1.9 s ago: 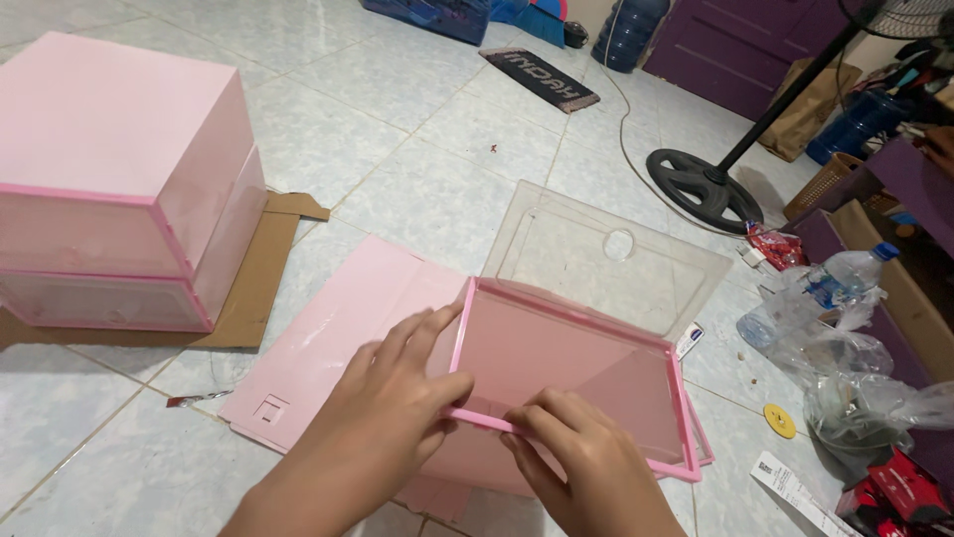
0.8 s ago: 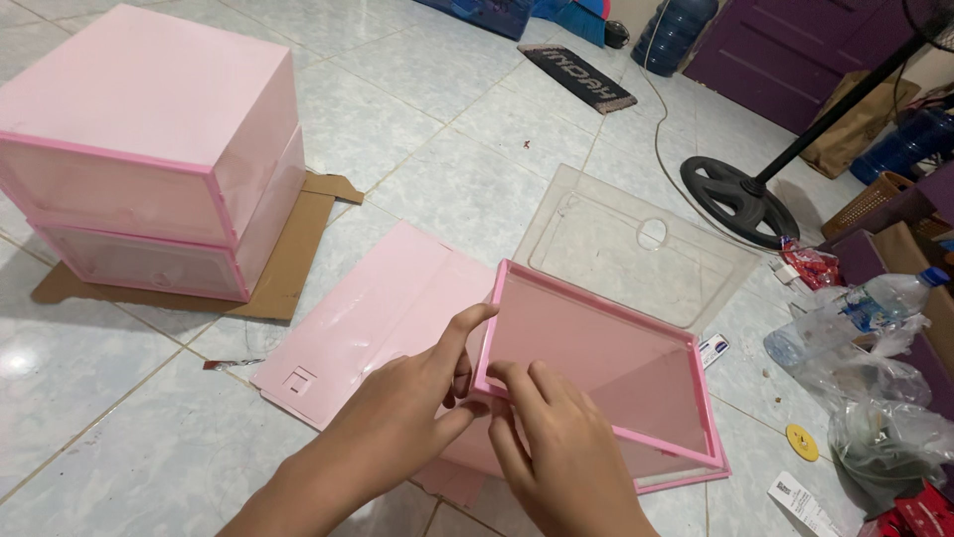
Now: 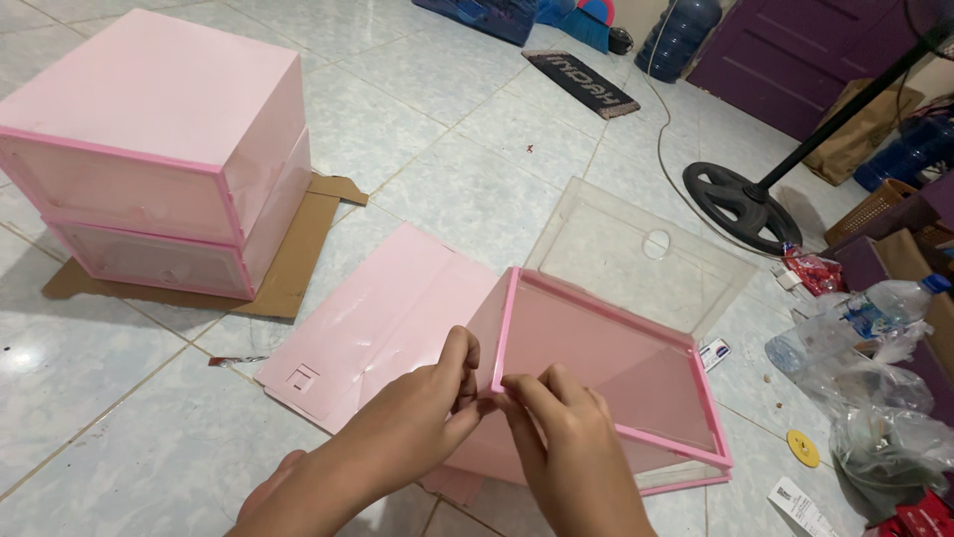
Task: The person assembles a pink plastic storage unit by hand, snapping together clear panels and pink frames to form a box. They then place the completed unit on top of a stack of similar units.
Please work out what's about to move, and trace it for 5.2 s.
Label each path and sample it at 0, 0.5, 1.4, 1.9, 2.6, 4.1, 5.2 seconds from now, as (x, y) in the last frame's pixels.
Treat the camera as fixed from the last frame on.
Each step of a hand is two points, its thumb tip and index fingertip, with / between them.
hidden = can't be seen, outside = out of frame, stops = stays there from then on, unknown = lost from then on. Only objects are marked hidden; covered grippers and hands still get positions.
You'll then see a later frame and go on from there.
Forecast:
pink plastic storage box with clear hinged door: (596, 376) (595, 376) (593, 373) (590, 373) (589, 373) (523, 359) (525, 354)
left hand: (492, 401)/(467, 370) (485, 410)/(467, 381) (489, 412)/(497, 352) (496, 415)/(509, 389) (515, 425)/(525, 397) (506, 419)/(528, 407) (547, 436)/(542, 416)
right hand: (509, 408)/(507, 386) (511, 409)/(512, 389) (515, 416)/(524, 401) (592, 429)/(594, 410) (576, 433)/(585, 418) (576, 441)/(581, 419) (603, 456)/(613, 434)

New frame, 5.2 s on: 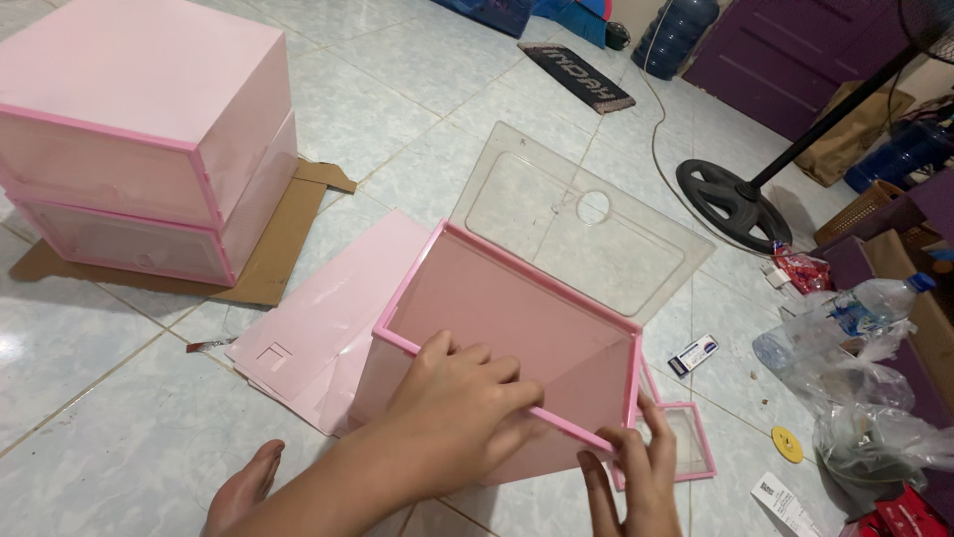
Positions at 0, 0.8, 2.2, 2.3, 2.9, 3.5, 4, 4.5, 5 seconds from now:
left hand: (529, 428)/(525, 408) (574, 422)/(578, 423) (600, 459)/(591, 443) (600, 464)/(589, 444) (566, 454)/(565, 444) (527, 402)/(467, 388) (483, 343)/(452, 356) (513, 401)/(484, 384) (502, 349)/(454, 363)
right hand: (586, 450)/(597, 428) (605, 468)/(606, 466) (607, 469)/(611, 461) (620, 468)/(646, 453) (618, 431)/(616, 436) (615, 434)/(612, 440) (562, 422)/(578, 393) (537, 430)/(548, 395) (543, 437)/(550, 392)

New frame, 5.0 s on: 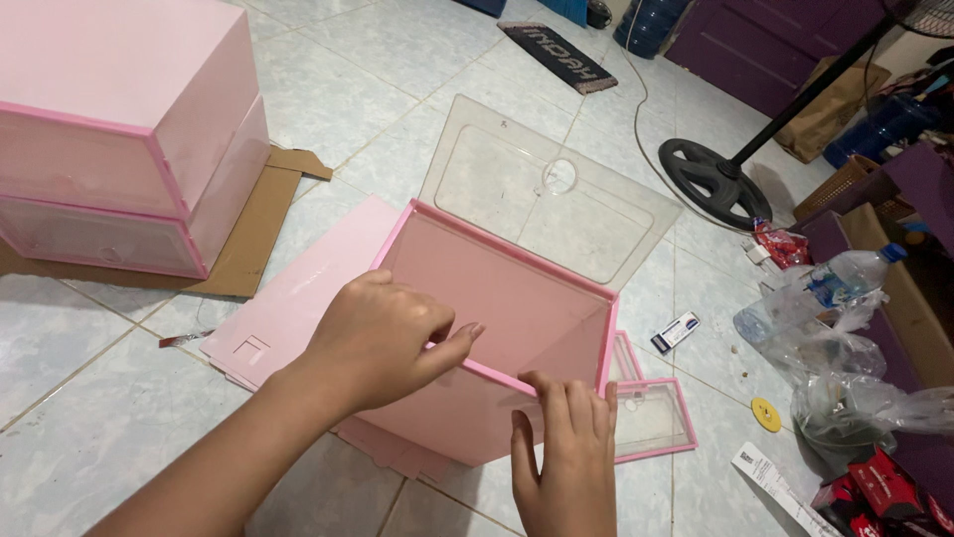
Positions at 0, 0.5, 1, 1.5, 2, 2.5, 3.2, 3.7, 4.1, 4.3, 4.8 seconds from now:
left hand: (474, 334)/(427, 350) (505, 377)/(485, 354) (476, 399)/(487, 388) (477, 400)/(477, 384) (482, 406)/(477, 386) (405, 304)/(435, 289) (490, 409)/(491, 394) (548, 404)/(511, 420) (534, 416)/(513, 426) (537, 419)/(510, 431) (495, 433)/(498, 414)
right hand: (520, 421)/(527, 376) (564, 435)/(543, 375) (568, 437)/(582, 401) (555, 445)/(595, 390) (609, 321)/(594, 304) (588, 371)/(576, 359) (557, 403)/(547, 385) (530, 447)/(545, 412) (530, 442)/(543, 416) (534, 441)/(541, 418) (526, 443)/(540, 421)

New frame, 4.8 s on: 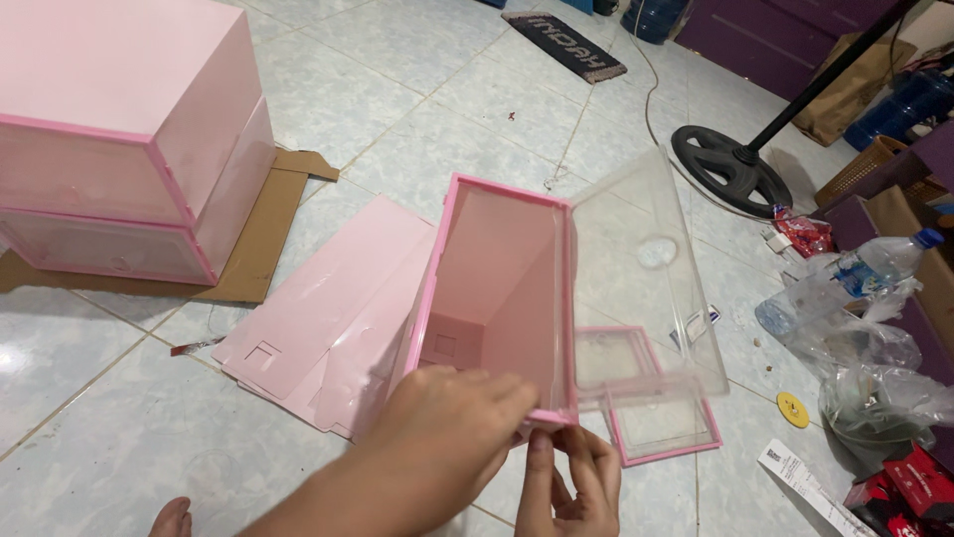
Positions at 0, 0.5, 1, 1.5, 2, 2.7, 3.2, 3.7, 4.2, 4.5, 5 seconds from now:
pink plastic storage box with clear hinged door: (495, 306) (492, 305) (492, 306) (491, 305) (491, 310) (496, 319) (499, 318) (485, 377) (480, 386) (493, 388) (527, 408)
left hand: (510, 436)/(513, 417) (506, 420)/(488, 407) (508, 426)/(497, 411) (536, 429)/(515, 426) (525, 441)/(511, 410) (434, 374)/(461, 328) (438, 365)/(462, 300) (436, 258)/(407, 189) (418, 283)/(451, 218) (405, 296)/(427, 238) (430, 342)/(421, 312)
right hand: (541, 443)/(555, 421) (542, 429)/(558, 414) (548, 428)/(561, 435) (552, 435)/(556, 432) (552, 403)/(578, 374) (551, 407)/(585, 376) (468, 426)/(483, 391) (571, 480)/(557, 471) (571, 471)/(585, 474) (619, 442)/(685, 391) (662, 391)/(677, 345)

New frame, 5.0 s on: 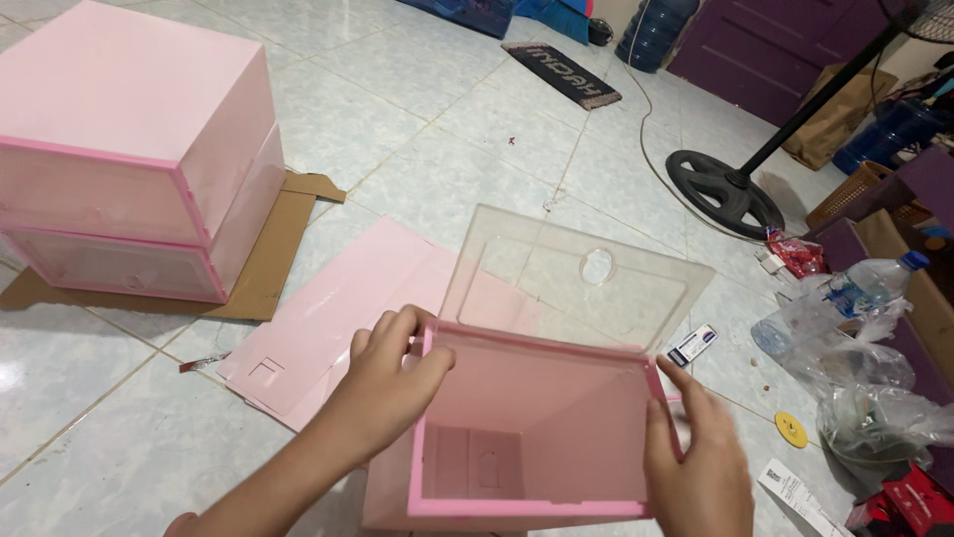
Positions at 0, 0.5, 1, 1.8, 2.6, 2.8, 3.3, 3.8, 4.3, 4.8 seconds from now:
pink plastic storage box with clear hinged door: (537, 421) (547, 411) (507, 345) (513, 343) (502, 346) (506, 347) (503, 345) (503, 349) stops
left hand: (446, 358)/(436, 330) (442, 346)/(446, 345) (450, 336)/(415, 296) (392, 364)/(398, 347) (377, 375)/(383, 360) (380, 375)/(380, 363) (374, 372)/(369, 371) (379, 377)/(374, 362) (400, 320)/(426, 339) (352, 341)/(398, 307)
right hand: (662, 403)/(675, 360) (415, 485)/(456, 507) (491, 446)/(503, 426) (456, 422)/(460, 376) (416, 388)/(425, 354) (417, 387)/(424, 346) (415, 387)/(430, 357) (408, 395)/(443, 346) (422, 360)/(436, 318) (404, 349)/(429, 309)

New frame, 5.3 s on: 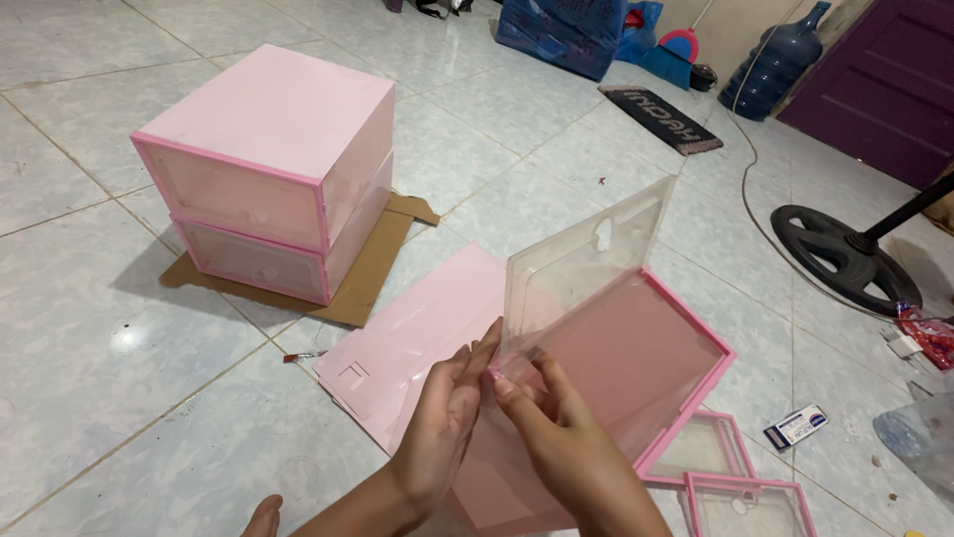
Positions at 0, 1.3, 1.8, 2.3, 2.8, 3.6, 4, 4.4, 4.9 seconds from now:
left hand: (454, 361)/(505, 333) (478, 376)/(519, 372) (475, 371)/(514, 364) (481, 350)/(531, 364) (501, 328)/(564, 361) (469, 338)/(546, 334) (522, 379)/(543, 348) (510, 374)/(533, 349) (511, 376)/(534, 350)
right hand: (499, 377)/(532, 357) (511, 392)/(529, 347) (504, 388)/(542, 342) (510, 388)/(553, 355) (509, 387)/(565, 353) (513, 429)/(538, 395) (509, 444)/(519, 405) (514, 458)/(557, 391) (650, 503)/(713, 457)

